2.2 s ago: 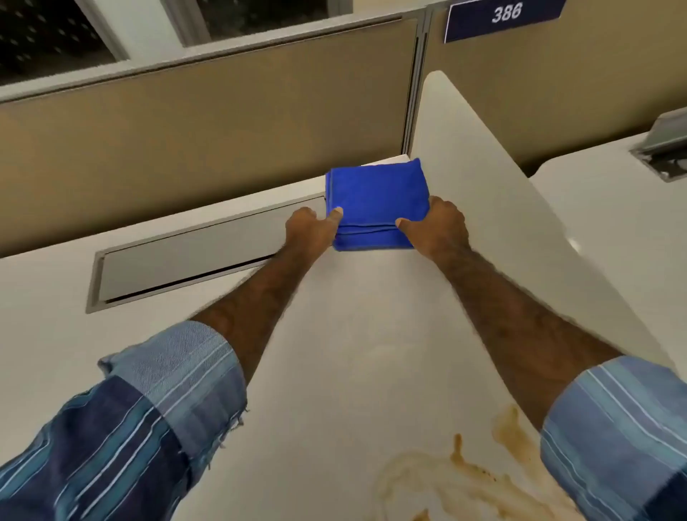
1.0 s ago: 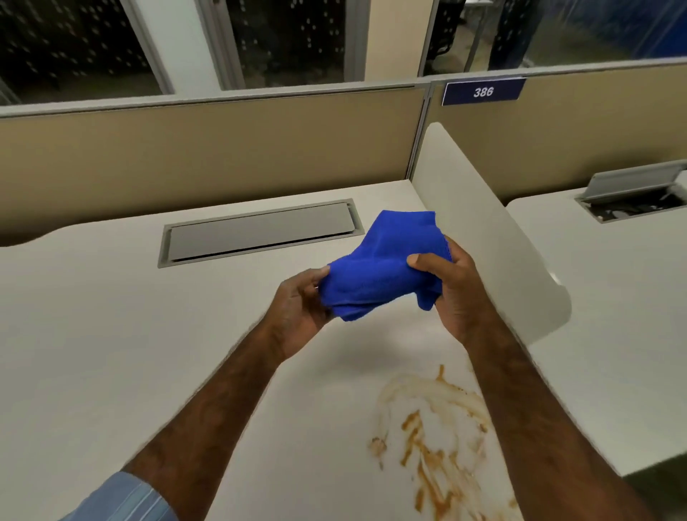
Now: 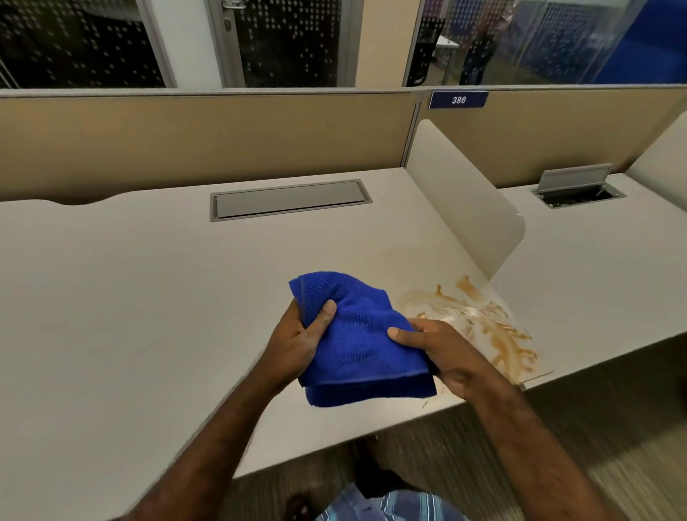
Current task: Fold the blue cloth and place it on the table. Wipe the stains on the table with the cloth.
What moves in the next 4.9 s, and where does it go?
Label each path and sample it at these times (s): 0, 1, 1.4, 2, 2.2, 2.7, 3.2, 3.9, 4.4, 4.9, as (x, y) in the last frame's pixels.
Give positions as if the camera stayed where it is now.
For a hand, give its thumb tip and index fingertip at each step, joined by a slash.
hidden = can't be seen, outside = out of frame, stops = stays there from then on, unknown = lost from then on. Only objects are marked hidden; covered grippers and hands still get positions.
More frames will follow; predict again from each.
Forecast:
blue cloth: (360, 342) (377, 369) (388, 322) (390, 326) (388, 327) (409, 287) (382, 339) (396, 339) (399, 343) (400, 247)
left hand: (330, 298)/(333, 290) (302, 331)/(297, 321) (306, 332)/(297, 315) (306, 319)/(298, 317) (312, 315)/(301, 307) (315, 316)/(301, 302) (310, 315)/(301, 302) (314, 315)/(302, 303) (367, 325)/(357, 326) (376, 243)/(372, 225)
right hand: (387, 332)/(382, 329) (337, 376)/(353, 336) (357, 316)/(368, 287) (359, 325)/(370, 292) (356, 331)/(367, 295) (384, 282)/(390, 264) (352, 347)/(348, 317) (368, 344)/(369, 314) (392, 312)/(394, 305) (426, 230)/(431, 220)

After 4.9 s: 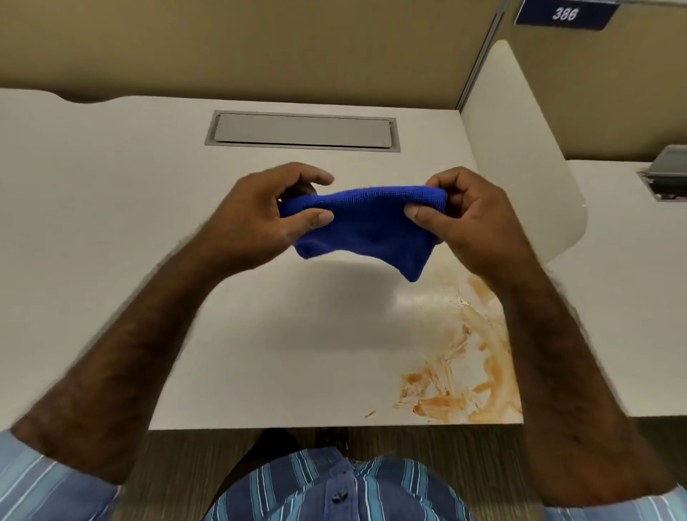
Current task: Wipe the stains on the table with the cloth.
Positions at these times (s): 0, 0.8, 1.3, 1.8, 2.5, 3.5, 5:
blue cloth: (365, 223) (345, 323) (346, 323) (348, 323) (345, 328) (353, 310) (391, 227)
left hand: (326, 212)/(330, 184) (322, 330)/(319, 300) (325, 350)/(328, 328) (301, 323)/(320, 299) (317, 368)/(320, 337) (268, 305)/(261, 276) (269, 302)/(261, 276)
right hand: (412, 205)/(423, 193) (380, 305)/(387, 286) (388, 350)/(380, 322) (400, 303)/(393, 295) (386, 348)/(386, 334) (326, 316)/(333, 283) (369, 222)/(397, 207)

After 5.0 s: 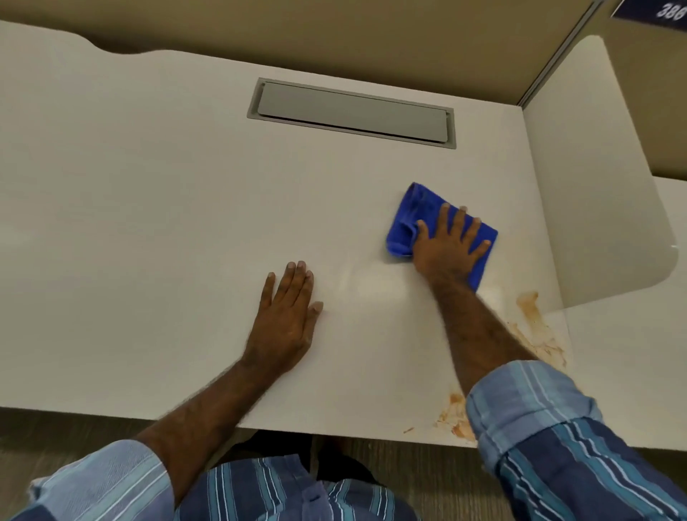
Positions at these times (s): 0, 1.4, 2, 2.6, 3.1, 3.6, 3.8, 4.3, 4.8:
blue cloth: (442, 234) (506, 259) (440, 275) (430, 308) (508, 233) (410, 335) (414, 298) (518, 249) (415, 334)
left hand: (315, 305)/(306, 274) (358, 293)/(341, 263) (356, 292)/(343, 262) (351, 290)/(341, 262) (355, 290)/(343, 262) (346, 291)/(342, 262) (348, 289)/(343, 261) (354, 288)/(343, 261) (350, 292)/(341, 262)
right hand: (420, 227)/(451, 213) (469, 255)/(490, 231) (420, 273)/(427, 240) (400, 311)/(413, 273) (484, 224)/(504, 204) (377, 338)/(399, 295) (387, 299)/(402, 258) (494, 240)/(523, 224) (378, 345)/(402, 296)

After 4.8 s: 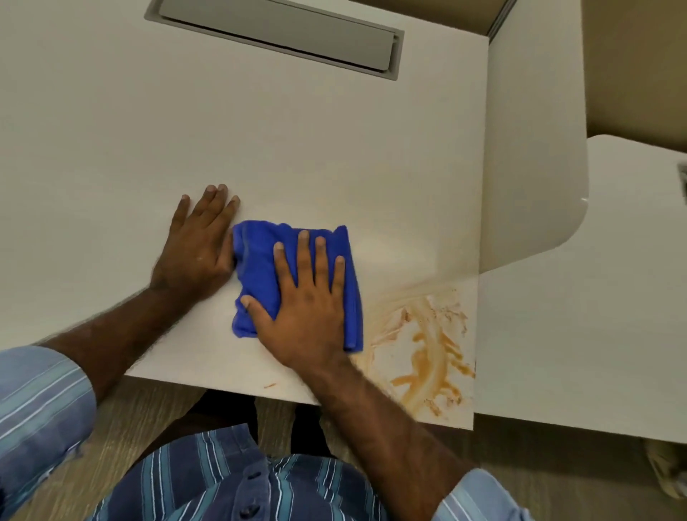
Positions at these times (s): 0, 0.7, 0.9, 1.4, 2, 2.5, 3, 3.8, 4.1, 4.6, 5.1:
blue cloth: (298, 284) (434, 183) (390, 203) (295, 337) (301, 353) (281, 335) (324, 303) (283, 359) (357, 316) (386, 352) (360, 338)
left hand: (229, 232)/(227, 198) (232, 230)/(227, 198) (231, 230)/(228, 198) (227, 230)/(229, 199) (214, 254)/(217, 218) (218, 257)/(225, 223) (218, 257)/(224, 223) (229, 246)/(227, 225) (273, 242)/(272, 205) (275, 243)/(277, 207) (275, 243)/(278, 207)
right hand: (251, 292)/(289, 241) (400, 171)/(437, 151) (354, 198)/(386, 169) (254, 344)/(278, 294) (270, 341)/(312, 307) (248, 318)/(296, 291) (286, 286)/(334, 266) (259, 344)/(306, 315) (329, 293)/(378, 278) (360, 321)/(412, 315) (331, 322)/(373, 295)

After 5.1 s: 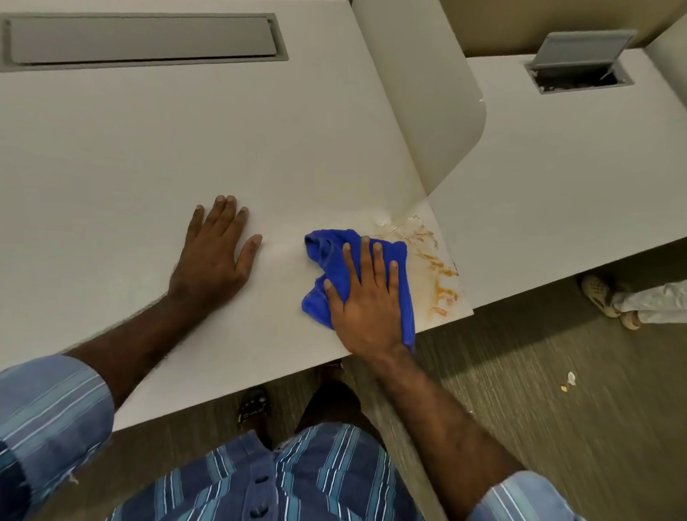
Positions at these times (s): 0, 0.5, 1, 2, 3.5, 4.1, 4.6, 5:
blue cloth: (361, 285) (372, 228) (348, 225) (371, 259) (345, 178) (373, 286) (348, 188) (386, 241)
left hand: (252, 238)/(237, 207) (250, 236)/(236, 207) (250, 236)/(235, 205) (250, 240)/(232, 215) (241, 239)/(228, 209) (280, 231)/(260, 207) stops
right hand: (331, 283)/(355, 246) (341, 231)/(371, 204) (312, 244)/(325, 193) (359, 257)/(362, 221) (328, 191)/(333, 148) (349, 291)/(352, 243) (343, 196)/(328, 161) (369, 244)/(387, 207)

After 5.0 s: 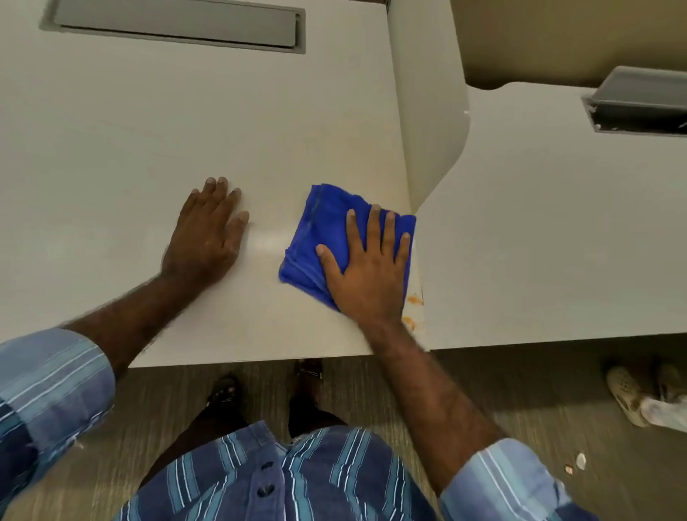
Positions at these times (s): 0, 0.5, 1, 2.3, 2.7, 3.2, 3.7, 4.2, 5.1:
blue cloth: (349, 249) (356, 259) (364, 268) (372, 306) (350, 205) (329, 296) (279, 182) (213, 252) (219, 342)
left hand: (237, 214)/(229, 189) (239, 214)/(230, 190) (241, 214)/(229, 187) (242, 216)/(229, 188) (242, 216)/(230, 187) (159, 232)/(138, 201) (141, 250)/(123, 219) (129, 254)/(122, 219) (149, 256)/(127, 228)
right hand: (326, 248)/(360, 214) (334, 254)/(365, 219) (347, 258)/(377, 227) (354, 308)/(382, 271) (329, 201)/(353, 167) (303, 318)/(325, 261) (236, 197)/(273, 155) (184, 280)/(185, 229) (206, 379)/(197, 334)

